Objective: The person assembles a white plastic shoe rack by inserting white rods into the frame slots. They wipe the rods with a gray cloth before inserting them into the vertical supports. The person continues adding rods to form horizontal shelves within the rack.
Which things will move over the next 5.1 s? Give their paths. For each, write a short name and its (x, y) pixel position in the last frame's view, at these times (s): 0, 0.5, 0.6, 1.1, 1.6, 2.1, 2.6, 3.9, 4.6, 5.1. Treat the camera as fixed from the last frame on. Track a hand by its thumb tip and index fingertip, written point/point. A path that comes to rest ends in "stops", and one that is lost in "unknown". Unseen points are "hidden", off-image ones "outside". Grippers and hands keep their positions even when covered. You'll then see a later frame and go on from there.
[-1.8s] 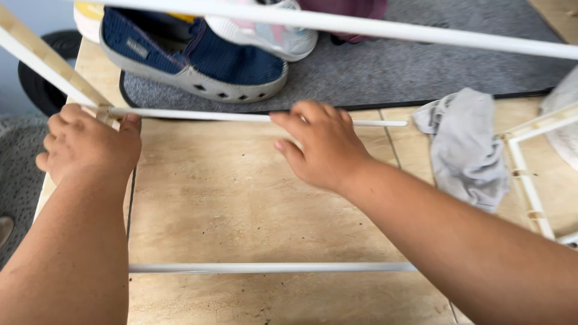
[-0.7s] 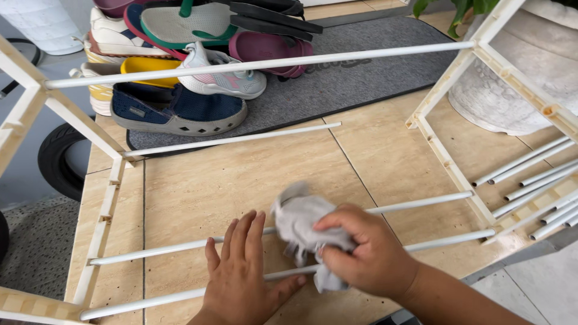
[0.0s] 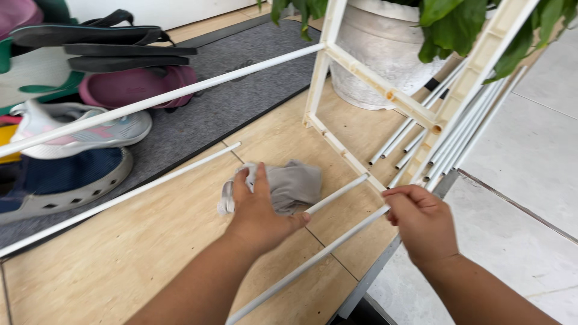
gray cloth: (278, 188) (278, 188) (278, 188) (278, 188) (278, 188) (278, 188) (278, 188) (278, 188) (278, 188) (259, 188)
long white rod: hidden hidden hidden hidden hidden hidden hidden (455, 198) (301, 237) (166, 214)
left hand: (304, 214)/(256, 164) (387, 246)/(387, 231) (390, 246)/(390, 230) (390, 238)/(388, 226) (386, 233)/(384, 225) (383, 230)/(382, 224) (362, 223)/(363, 216) (366, 254)/(358, 212) (190, 291)/(200, 268) (51, 268)/(84, 240)
right hand: (390, 194)/(382, 194) (434, 200)/(438, 201) (433, 202)/(437, 200) (425, 205)/(425, 206) (414, 183)/(421, 181) (402, 162)/(409, 162) (395, 152)/(395, 151) (405, 211)/(403, 209) (296, 236)/(286, 235) (245, 199)/(249, 177)

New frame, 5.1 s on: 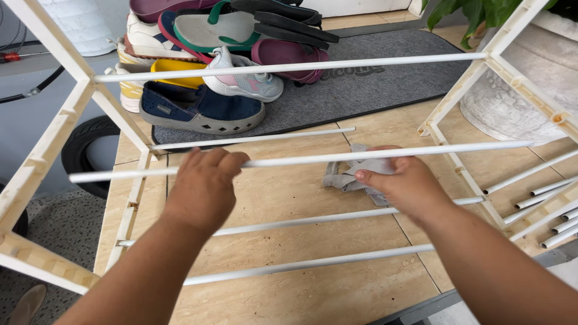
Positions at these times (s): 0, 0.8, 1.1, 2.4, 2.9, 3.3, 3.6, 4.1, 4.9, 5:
gray cloth: (361, 174) (433, 139) (453, 149) (424, 213) (404, 223) (394, 206) (380, 186) (338, 227) outside outside
long white rod: (303, 160) (292, 181) (316, 157) (268, 251) (244, 261) (247, 272) (247, 259) (184, 262) outside outside
white plastic shoe rack: (298, 149) (298, 149) (298, 149) (305, 141) (314, 147) (288, 151) stops
left hand: (224, 167)/(243, 158) (271, 195)/(287, 172) (277, 167)/(285, 148) (103, 228)/(105, 228) (120, 229)/(105, 227) (163, 319)/(99, 281) outside/(91, 279) outside/(109, 273) outside outside
right hand: (365, 173)/(370, 157) (477, 105)/(439, 105) (486, 116)/(461, 109) (442, 180)/(427, 179) (418, 191)/(402, 188) (406, 178)/(390, 176) (377, 163)/(364, 159) (308, 208)/(305, 194) outside unknown

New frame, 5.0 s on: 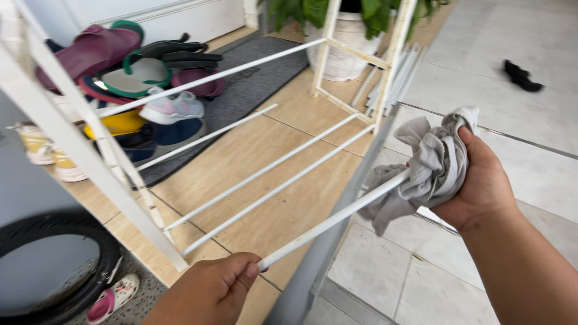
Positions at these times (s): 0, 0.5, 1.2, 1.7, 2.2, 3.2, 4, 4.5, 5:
gray cloth: (426, 168) (467, 280) outside outside outside outside outside outside outside
long white rod: (348, 212) (503, 264) outside outside outside outside outside outside outside
left hand: (258, 274)/(258, 275) outside outside outside outside outside outside outside outside
right hand: (462, 131)/(429, 129) (501, 255)/(466, 251) outside outside outside outside outside outside outside/(577, 289)

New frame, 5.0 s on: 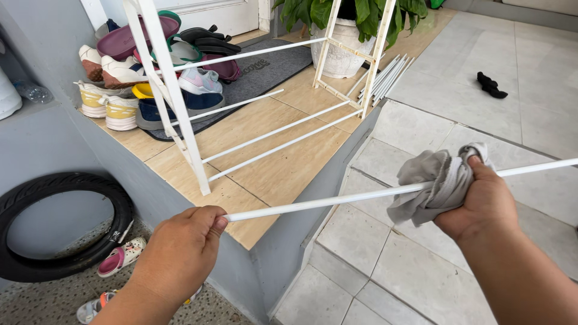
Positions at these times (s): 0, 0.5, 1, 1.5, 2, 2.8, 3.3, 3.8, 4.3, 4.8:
gray cloth: (435, 185) (374, 165) (338, 116) (282, 112) (269, 113) (262, 116) (268, 122) (269, 123) (267, 126) (268, 132)
long white rod: (402, 190) (404, 136) (356, 98) (298, 93) (284, 89) (275, 96) (280, 106) (280, 108) (276, 111) (273, 120)
left hand: (228, 220)/(224, 218) (230, 179)/(242, 204) (165, 168)/(168, 165) (174, 147)/(172, 145) (176, 147)/(176, 149) (172, 146)/(172, 145) (179, 157)/(181, 157) (186, 155)/(187, 160) stops
right hand: (469, 161)/(448, 154) (395, 121)/(373, 122) (355, 89)/(345, 87) (291, 87)/(288, 89) (276, 84)/(270, 87) (267, 92)/(260, 96) (273, 101)/(267, 104) (273, 103)/(268, 107) (269, 105)/(264, 110) (267, 112)/(261, 121)

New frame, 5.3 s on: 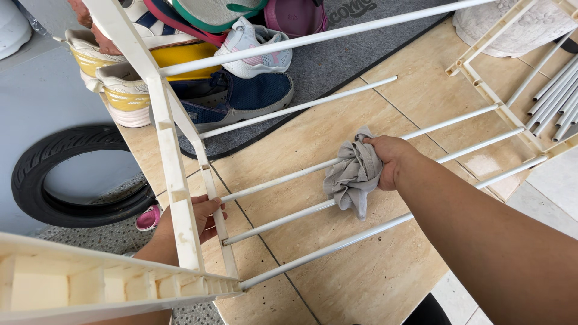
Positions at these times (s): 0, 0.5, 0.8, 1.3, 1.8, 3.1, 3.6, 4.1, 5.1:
gray cloth: (354, 172) (353, 171) (352, 172) (352, 173) (371, 174) (366, 190) (362, 193) (334, 159) (454, 124)
left hand: (218, 201)/(218, 200) (220, 202)/(218, 199) (220, 203)/(216, 200) (220, 202)/(213, 201) (203, 232)/(210, 239) outside/(281, 264) (325, 304)/(282, 258) (307, 225)/(248, 205) (301, 207)/(257, 184)
right hand: (365, 139)/(351, 147) (367, 138)/(352, 146) (368, 138)/(354, 145) (368, 138)/(354, 144) (394, 136)/(378, 139) (370, 194)/(350, 178) (368, 197)/(349, 180) (324, 150)/(301, 131) (464, 128)/(450, 114)

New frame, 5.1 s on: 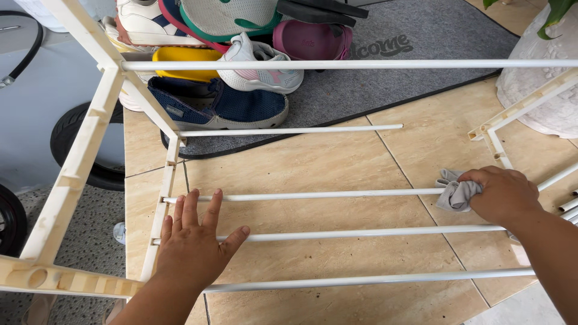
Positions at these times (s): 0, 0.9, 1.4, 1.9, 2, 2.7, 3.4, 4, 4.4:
gray cloth: (462, 192) (252, 184) (198, 241) (307, 232) (330, 231) (210, 292) (304, 270) (380, 258) (485, 250)
left hand: (247, 230)/(218, 193) (232, 255)/(192, 210) (233, 312)/(181, 268) (238, 309)/(188, 265) (238, 310)/(188, 267) outside/(147, 278) outside/(185, 272) (311, 268)/(277, 212) (322, 260)/(299, 209)
right hand: (472, 199)/(461, 180) (247, 180)/(235, 164) (184, 260)/(171, 227) (312, 246)/(294, 224) (336, 245)/(316, 224) (225, 282)/(189, 259) (296, 301)/(279, 270) (367, 291)/(354, 264) (476, 278)/(465, 259)

